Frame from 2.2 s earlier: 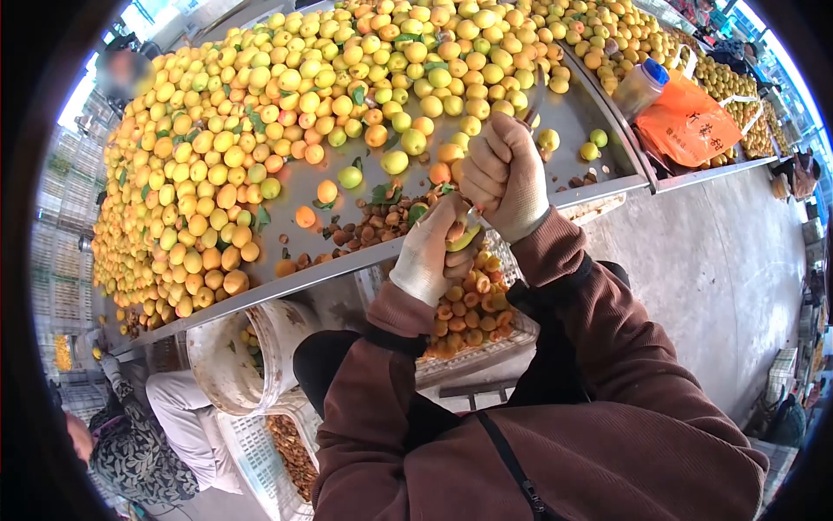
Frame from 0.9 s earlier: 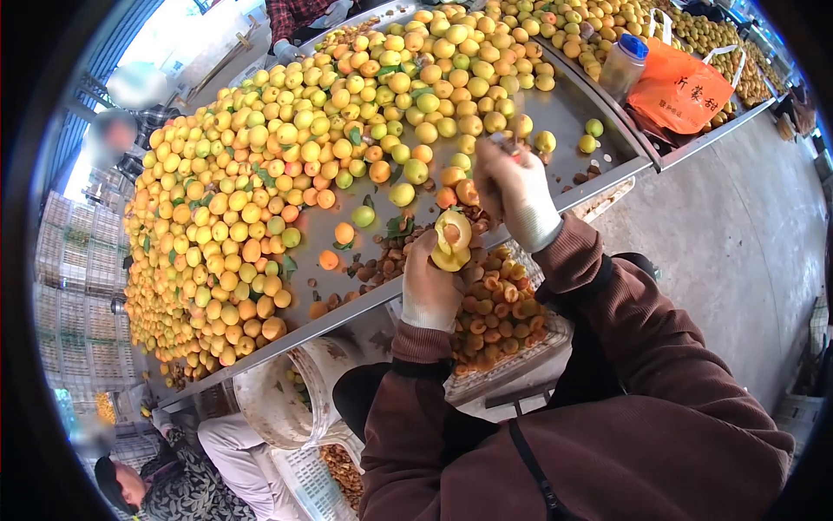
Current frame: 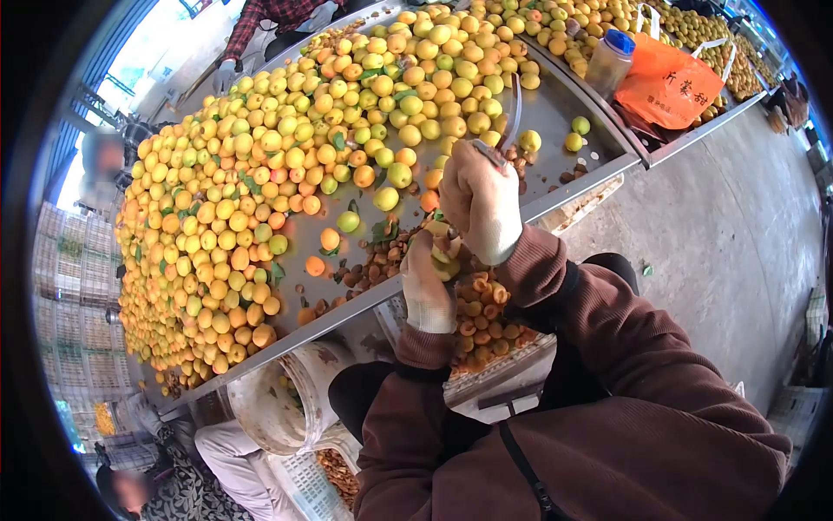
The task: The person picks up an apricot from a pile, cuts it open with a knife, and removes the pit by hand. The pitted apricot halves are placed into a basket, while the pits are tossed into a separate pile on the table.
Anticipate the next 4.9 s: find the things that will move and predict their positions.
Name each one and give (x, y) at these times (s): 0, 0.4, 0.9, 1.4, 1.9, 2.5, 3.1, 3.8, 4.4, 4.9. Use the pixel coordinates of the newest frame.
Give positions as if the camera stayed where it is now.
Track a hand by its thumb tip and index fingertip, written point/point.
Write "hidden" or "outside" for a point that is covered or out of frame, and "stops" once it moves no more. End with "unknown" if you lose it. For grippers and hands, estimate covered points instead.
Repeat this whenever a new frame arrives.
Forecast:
curved knife with red handle: (501, 150) (508, 147) (502, 141) (479, 146) (413, 220) (476, 169) (488, 148) (510, 166) (479, 179) (503, 146)
yellow-green apricot: (444, 251) (440, 251) (438, 248) (440, 253) (441, 256) (442, 259) (447, 255) (451, 271) (451, 277) (439, 251)
left hand: (463, 250)/(438, 226) (426, 239)/(440, 243) (439, 240)/(438, 235) (434, 231)/(448, 233) (431, 233)/(449, 235) (431, 242)/(448, 230) (426, 240)/(454, 229) (448, 267)/(453, 255) (445, 261)/(454, 256) (440, 249)/(439, 224)
right hand: (455, 156)/(461, 180) (479, 142)/(490, 170) (471, 139)/(476, 167) (440, 161)/(449, 181) (399, 233)/(406, 232) (429, 180)/(438, 198) (434, 173)/(443, 182) (451, 170)/(470, 191) (444, 192)/(458, 207) (466, 156)/(483, 184)

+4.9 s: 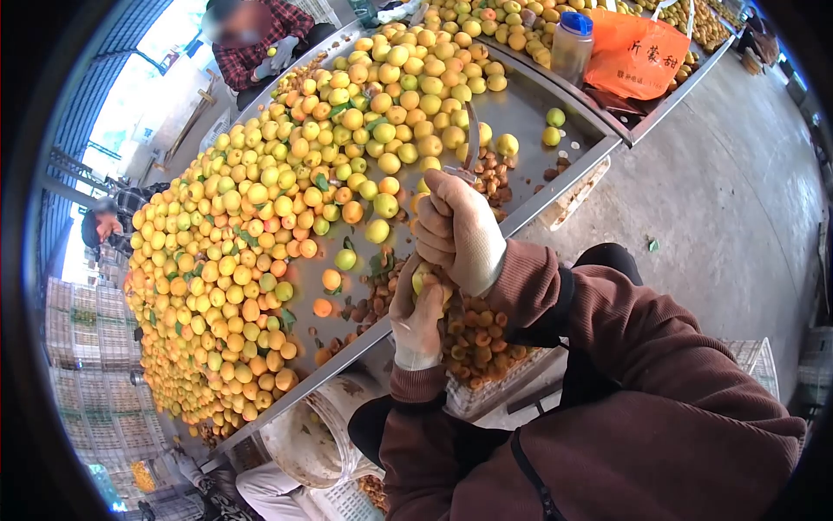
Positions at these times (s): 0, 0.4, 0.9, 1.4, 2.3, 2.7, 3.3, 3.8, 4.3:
curved knife with red handle: (467, 169) (479, 177) (474, 184) (405, 242) (402, 203) (393, 229) (403, 276) (407, 287) (415, 293)
orange apricot: (437, 215) (437, 215) (437, 215) (437, 215) (437, 215) (431, 234) (419, 258) (415, 267) (410, 280)
left hand: (428, 280)/(425, 254) (449, 278)/(438, 260) (436, 262)/(448, 266) (416, 276)/(403, 252) (458, 300)/(461, 284) (384, 284)/(385, 259) (393, 298)/(368, 267) (389, 305)/(371, 270) (396, 308)/(377, 278)
right hand: (433, 187)/(455, 211) (450, 174)/(462, 199) (455, 163)/(466, 185) (395, 263)/(412, 250) (412, 214)/(418, 196) (389, 253)/(387, 246) (406, 300)/(416, 287) (410, 306)/(418, 300) (416, 307)/(420, 303)

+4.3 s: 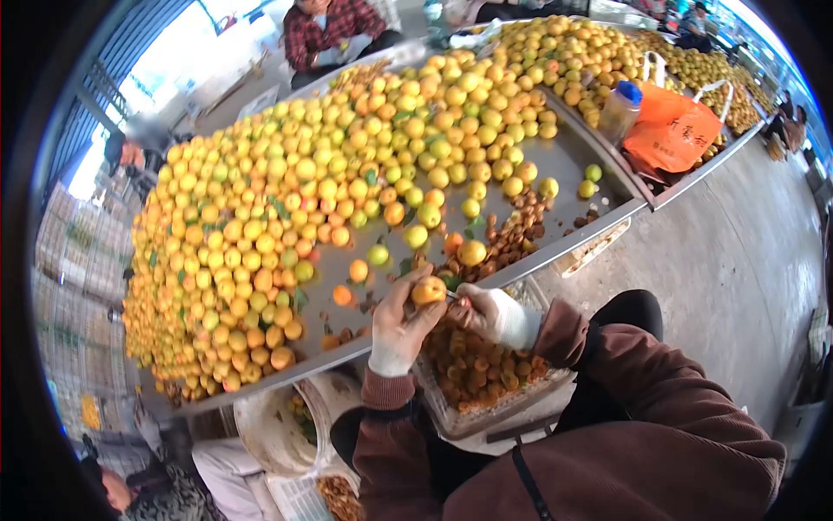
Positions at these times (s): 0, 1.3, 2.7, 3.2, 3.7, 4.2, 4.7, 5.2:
curved knife with red handle: (453, 296) (436, 283) (426, 297) (481, 237) (476, 249) (452, 270) (457, 266) (449, 265)
orange apricot: (428, 292) (404, 269) (484, 244) (488, 267) (492, 270) (488, 270) (478, 285) (469, 288)
left hand: (439, 303)/(427, 272) (419, 277)/(406, 258) (446, 282)/(461, 272) (449, 282)/(444, 281) (412, 285)/(419, 281) (431, 284)/(440, 266) (424, 281)/(430, 265) (424, 280)/(437, 260)
right hand: (452, 309)/(455, 307) (440, 289)/(437, 280) (434, 291)/(436, 292) (473, 253)/(470, 240) (460, 266)/(457, 257) (442, 292)/(442, 278) (446, 284)/(438, 275) (444, 295)/(433, 285)

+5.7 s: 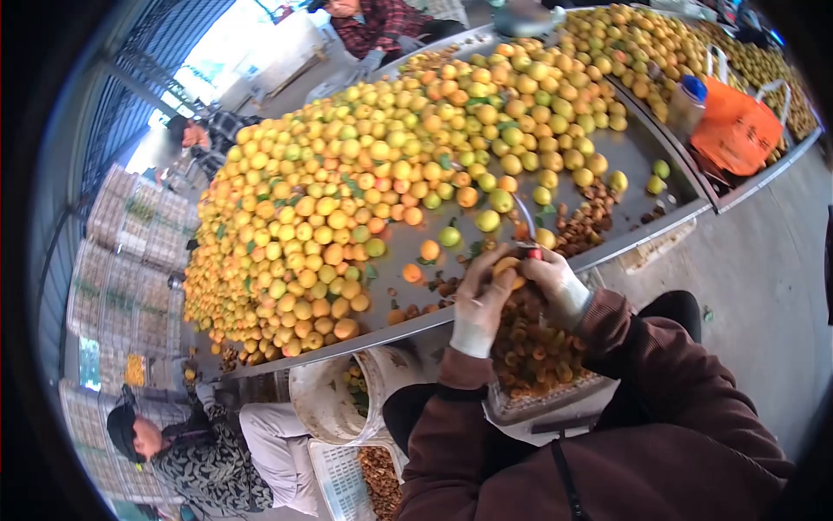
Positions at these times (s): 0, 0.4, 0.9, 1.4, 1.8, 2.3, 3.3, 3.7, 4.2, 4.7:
curved knife with red handle: (532, 242) (533, 246) (532, 253) (521, 264) (537, 263) (515, 271) (533, 240) (532, 243) (508, 277) (509, 285)
orange apricot: (508, 272) (513, 278) (514, 281) (509, 296) (515, 293) hidden hidden hidden hidden hidden
red-blushed orange apricot: (429, 250) (429, 250) (429, 250) (429, 250) (429, 250) (429, 250) (429, 245) (453, 238) (474, 278) (478, 278)
left hand: (509, 272)/(504, 250) (528, 288)/(520, 254) (494, 276)/(499, 261) (514, 299)/(512, 277) (450, 276)/(448, 273) (473, 283)/(474, 274) (441, 248)/(421, 231) (463, 245)/(454, 216) (485, 296)/(474, 259) (484, 292)/(477, 258)
right hand: (523, 263)/(512, 256) (524, 270)/(517, 270) (523, 273)/(510, 266) (512, 281)/(513, 288) (516, 275)/(513, 267) (509, 288)/(511, 291) (529, 251)/(524, 262) (538, 253)/(522, 256) (506, 295)/(512, 298) (508, 300)/(513, 297)

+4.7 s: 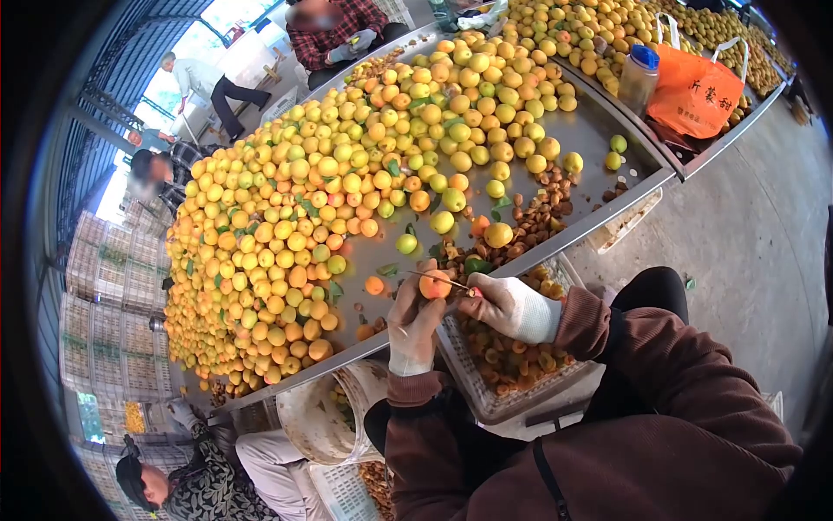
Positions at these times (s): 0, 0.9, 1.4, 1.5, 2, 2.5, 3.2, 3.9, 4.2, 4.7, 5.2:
curved knife with red handle: (463, 288) (455, 281) (457, 279) (456, 278) (456, 286) (466, 266) (510, 227) (490, 251) (491, 246) (455, 270) (449, 269)
red-blushed orange apricot: (435, 284) (430, 267) (429, 267) (428, 266) (433, 275) (465, 279) (473, 288) (468, 285) (467, 280) (453, 262) hidden
left hand: (437, 299)/(428, 264) (415, 269)/(439, 253) (426, 271)/(432, 252) (424, 270)/(434, 255) (406, 277)/(450, 275) (449, 275)/(464, 268) (470, 294)/(478, 275) (463, 299)/(466, 264) (465, 296)/(470, 261) (458, 280)/(455, 260) (458, 284)/(453, 271)
right hand: (464, 304)/(471, 299) (452, 300)/(456, 278) (456, 295)/(461, 279) (456, 294)/(458, 277) (459, 304)/(468, 285) (462, 297)/(471, 261) (497, 249)/(489, 246) (482, 278)/(475, 283) (481, 276)/(478, 282) (479, 289)/(477, 259) (470, 285)/(472, 263)

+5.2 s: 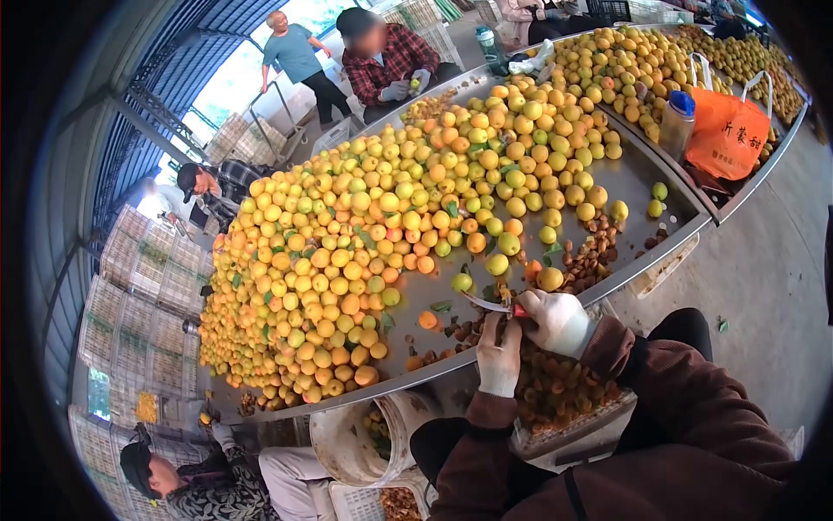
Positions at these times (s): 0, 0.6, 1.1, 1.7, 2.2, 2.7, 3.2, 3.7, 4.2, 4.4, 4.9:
curved knife with red handle: (506, 309) (543, 222) (539, 236) (528, 296) (519, 311) (521, 321) (518, 321) (516, 320) (516, 325) (516, 324) (522, 344)
yellow-green apricot: (548, 234) (548, 235) (539, 264) (497, 305) (497, 303) (499, 313) (500, 310) (501, 314) (496, 318) (494, 315) (484, 341)
left hand: (513, 323)/(509, 311) (554, 338)/(551, 318) (520, 310)/(508, 287) (487, 308)/(506, 296) (489, 311)/(496, 291) (503, 320)/(497, 300) (492, 311)/(510, 301) (485, 313)/(492, 302) (501, 317)/(464, 289) (474, 320)/(486, 300) (493, 345)/(427, 305)
right hand: (525, 324)/(528, 304) (552, 235)/(557, 223) (542, 259)/(545, 265) (527, 311)/(525, 311) (522, 327)/(520, 330) (522, 333)/(524, 334) (517, 333)/(518, 321) (519, 334)/(518, 334) (520, 337)/(519, 338) (518, 336)/(517, 334) (523, 359)/(524, 353)

